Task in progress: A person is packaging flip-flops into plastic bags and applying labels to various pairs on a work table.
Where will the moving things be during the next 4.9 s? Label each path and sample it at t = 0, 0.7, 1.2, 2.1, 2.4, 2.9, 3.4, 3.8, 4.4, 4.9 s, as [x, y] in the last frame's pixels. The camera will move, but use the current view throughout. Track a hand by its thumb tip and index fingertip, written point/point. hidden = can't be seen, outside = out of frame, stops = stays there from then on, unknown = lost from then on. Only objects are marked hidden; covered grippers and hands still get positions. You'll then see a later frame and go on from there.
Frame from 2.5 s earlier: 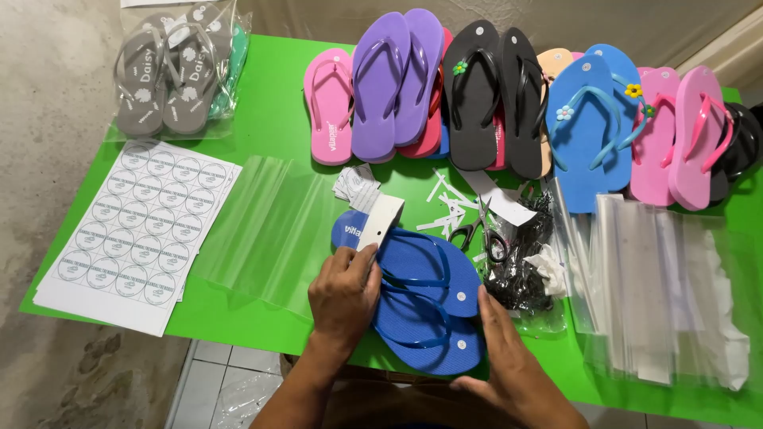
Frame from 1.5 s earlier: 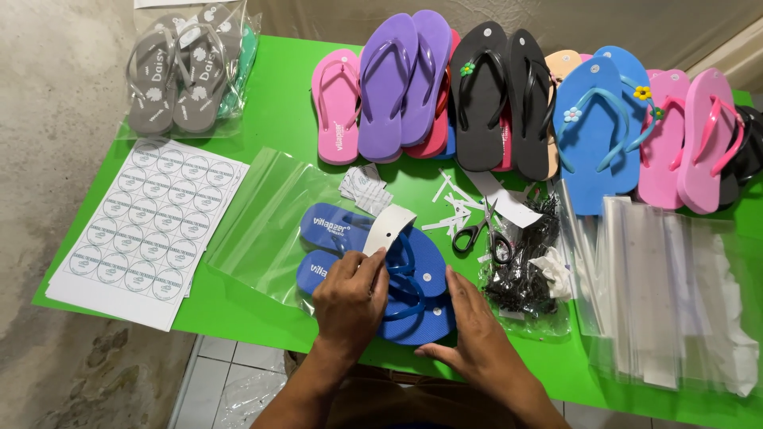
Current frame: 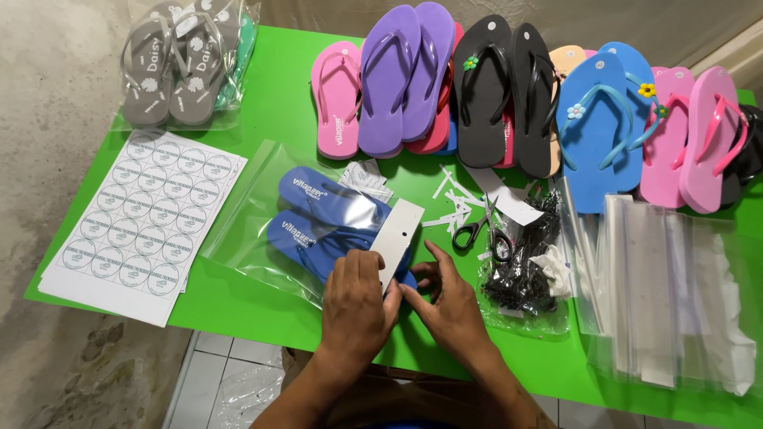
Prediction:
pair of dark blue flip-flops: [341, 236] [336, 230] [320, 223] [354, 250] [373, 267] [386, 268] [399, 276] [423, 286] [394, 261] [394, 268]
clear plastic bag with white header: [312, 231] [310, 227] [313, 223] [351, 248] [379, 273] [391, 278] [401, 279] [418, 283] [389, 268] [389, 273]
left hand: [392, 283]/[380, 269] [393, 261]/[384, 255] [399, 253]/[390, 257] [386, 184]/[362, 172] [377, 185]/[379, 195] [376, 179]/[382, 184] [380, 184]/[384, 191] [394, 184]/[397, 191] [333, 177]/[335, 176] [419, 177]/[399, 169]
right hand: [401, 289]/[424, 243] [405, 255]/[409, 232] [401, 297]/[397, 264] [454, 262]/[430, 219] [463, 212]/[429, 193] [457, 217]/[441, 196] [434, 210]/[420, 198] [416, 213]/[406, 208] [437, 186]/[438, 176] [437, 182]/[440, 176]

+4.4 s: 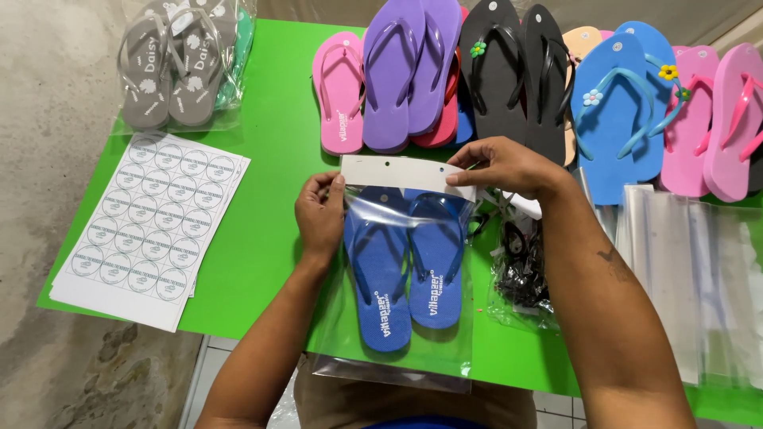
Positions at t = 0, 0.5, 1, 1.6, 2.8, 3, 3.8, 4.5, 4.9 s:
pair of dark blue flip-flops: [405, 262] [405, 269] [401, 289] [404, 301] [395, 305] [396, 304] [411, 304] stops
clear plastic bag with white header: [401, 269] [400, 274] [398, 287] [404, 291] [395, 296] [396, 292] [410, 292] [404, 297] [406, 297]
small round-logo label: hidden hidden hidden hidden hidden hidden [361, 171] [395, 162] [427, 193]
left hand: [340, 177]/[341, 175] [429, 175]/[408, 166] [435, 186]/[405, 184] [429, 179]/[402, 187] [369, 137]/[363, 160] [361, 140]/[358, 154] [369, 183]/[353, 160] [397, 169]/[388, 182] [425, 200]/[417, 204]
right hand: [448, 184]/[448, 172] [448, 179]/[450, 173] [437, 183]/[440, 178] [438, 186]/[441, 180] [387, 196]/[415, 210] [426, 207]/[432, 205] [460, 216]/[460, 190] [468, 190]/[474, 169] [442, 204]/[448, 180]

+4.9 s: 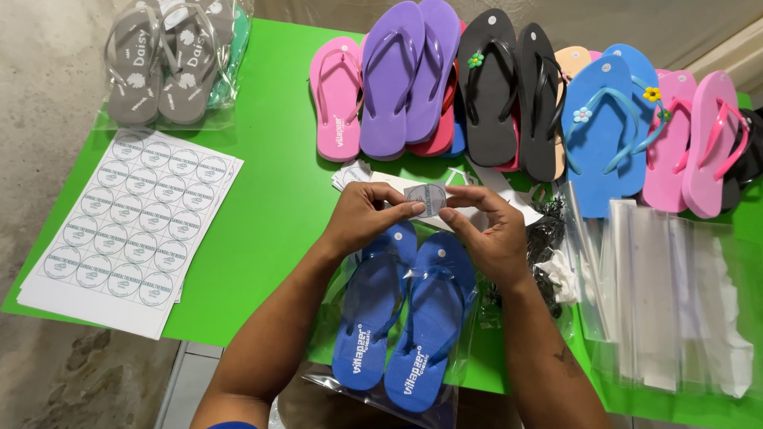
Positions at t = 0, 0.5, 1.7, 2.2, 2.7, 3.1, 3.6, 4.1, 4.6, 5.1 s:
pair of dark blue flip-flops: [403, 312] [403, 316] [400, 317] [395, 296] [407, 289] [417, 297] [416, 290] [414, 283] [408, 271] [412, 250]
clear plastic bag with white header: [402, 305] [403, 309] [399, 307] [393, 284] [407, 275] [417, 283] [416, 277] [414, 266] [408, 254] [413, 235]
small round-logo label: [424, 200] [469, 163] [407, 256] [403, 238] [412, 231] [422, 239] [422, 236] [420, 228] [409, 216] [416, 197]
left hand: [423, 208]/[415, 211] [400, 186]/[391, 183] [383, 178]/[368, 167] [356, 171]/[352, 175] [386, 184]/[375, 183] [408, 198]/[394, 189] [383, 177]/[375, 188] [372, 164]/[379, 174] [357, 157]/[365, 165] [361, 159]/[366, 154]
right hand: [440, 212]/[447, 188] [482, 164]/[481, 157] [460, 168]/[460, 164] [465, 216]/[480, 194] [463, 187]/[472, 181] [445, 199]/[459, 192] [455, 189]/[464, 196] [497, 173]/[478, 182] [476, 197]/[478, 198] [488, 186]/[485, 182]

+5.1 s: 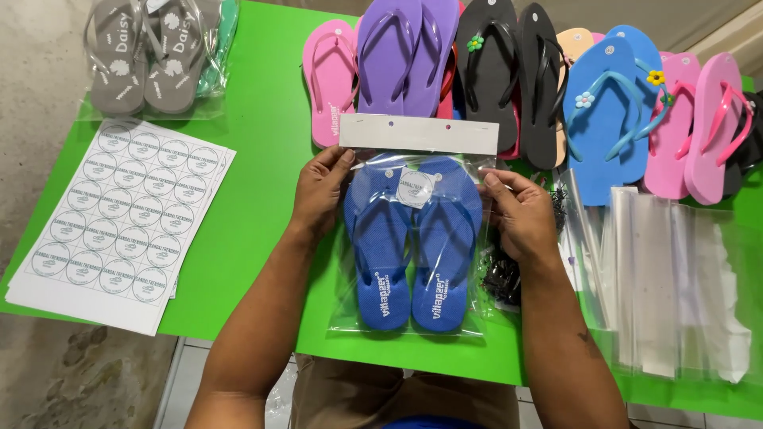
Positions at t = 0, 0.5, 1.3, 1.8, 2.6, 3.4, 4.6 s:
left hand: [357, 150]/[363, 144] [356, 159]/[362, 158] [352, 160]/[362, 158] [351, 160]/[361, 157] [352, 160]/[360, 160] [345, 161]/[353, 156] [341, 95]/[306, 108]
right hand: [488, 176]/[485, 172] [495, 167]/[493, 166] [414, 313]/[440, 260] [418, 331]/[448, 279] [453, 378]/[462, 358] [449, 351]/[457, 331] [474, 327]/[489, 309]

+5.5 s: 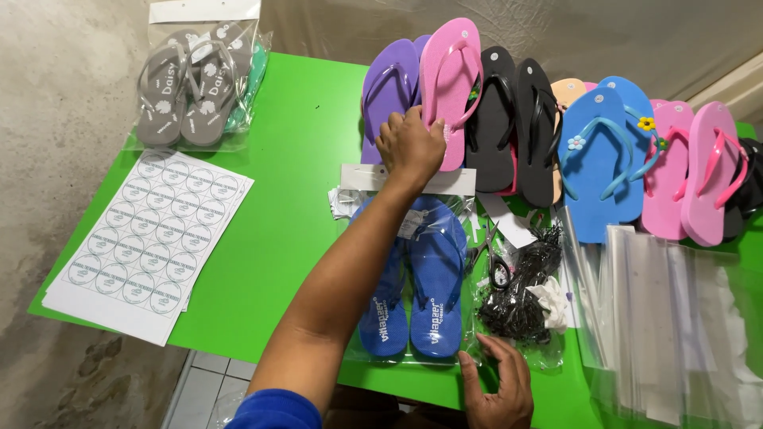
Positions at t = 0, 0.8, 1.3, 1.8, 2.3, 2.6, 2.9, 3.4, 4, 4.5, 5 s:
pair of dark blue flip-flops: [412, 276] [405, 277] [402, 299] [356, 244] [293, 104] [302, 107] stops
clear plastic bag with white header: [411, 265] [405, 266] [402, 288] [357, 231] [294, 93] [304, 96] [302, 96] stops
small round-logo label: [412, 223] [404, 224] [409, 241] [362, 191] [300, 60] [312, 71] stops
left hand: [439, 121]/[420, 111] [365, 298]/[347, 312] [368, 336]/[353, 304] [316, 292]/[300, 256] [266, 132]/[248, 109] [276, 126]/[251, 100] [299, 140]/[277, 115] [311, 156]/[287, 128] [330, 122]/[298, 90] [308, 128]/[264, 105] [334, 152]/[313, 125]
right hand: [463, 356]/[478, 339] [456, 342]/[480, 316] [446, 357]/[445, 349] [395, 317]/[399, 294] [326, 159]/[342, 141] [327, 152]/[345, 137] [311, 154]/[354, 138] [350, 263]/[366, 217] [393, 277]/[400, 248] stops

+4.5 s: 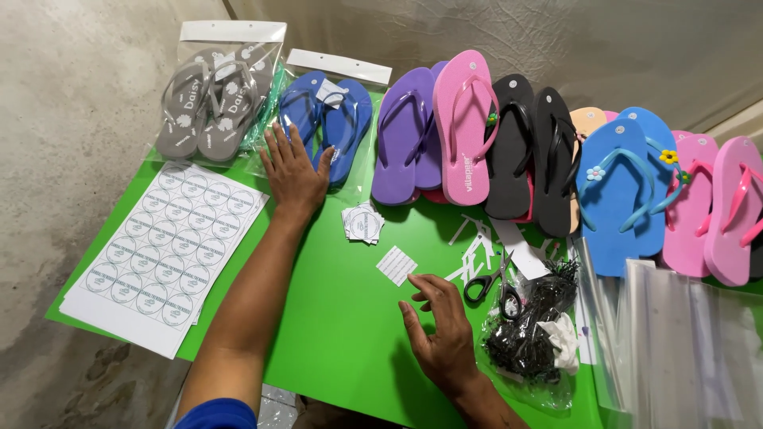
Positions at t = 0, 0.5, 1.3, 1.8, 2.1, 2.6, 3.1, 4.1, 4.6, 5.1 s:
small white sticker sheet: [396, 266] [396, 266] hidden hidden hidden hidden hidden [418, 281] stops
left hand: [329, 149]/[287, 125] [354, 173]/[334, 145] [416, 257]/[394, 228] [431, 275]/[419, 242] [424, 281]/[411, 248] [420, 279]/[407, 250] [433, 291]/[418, 251] [431, 286]/[416, 247] [428, 281]/[413, 246] [418, 167]/[408, 170]
right hand: [404, 308]/[413, 278] [408, 303]/[415, 276] [482, 296]/[484, 276] [516, 399]/[525, 378] [507, 402]/[510, 388] [488, 418]/[490, 415] [484, 411]/[488, 410] [491, 408]/[494, 404] [496, 405]/[496, 401] [498, 405]/[496, 398]

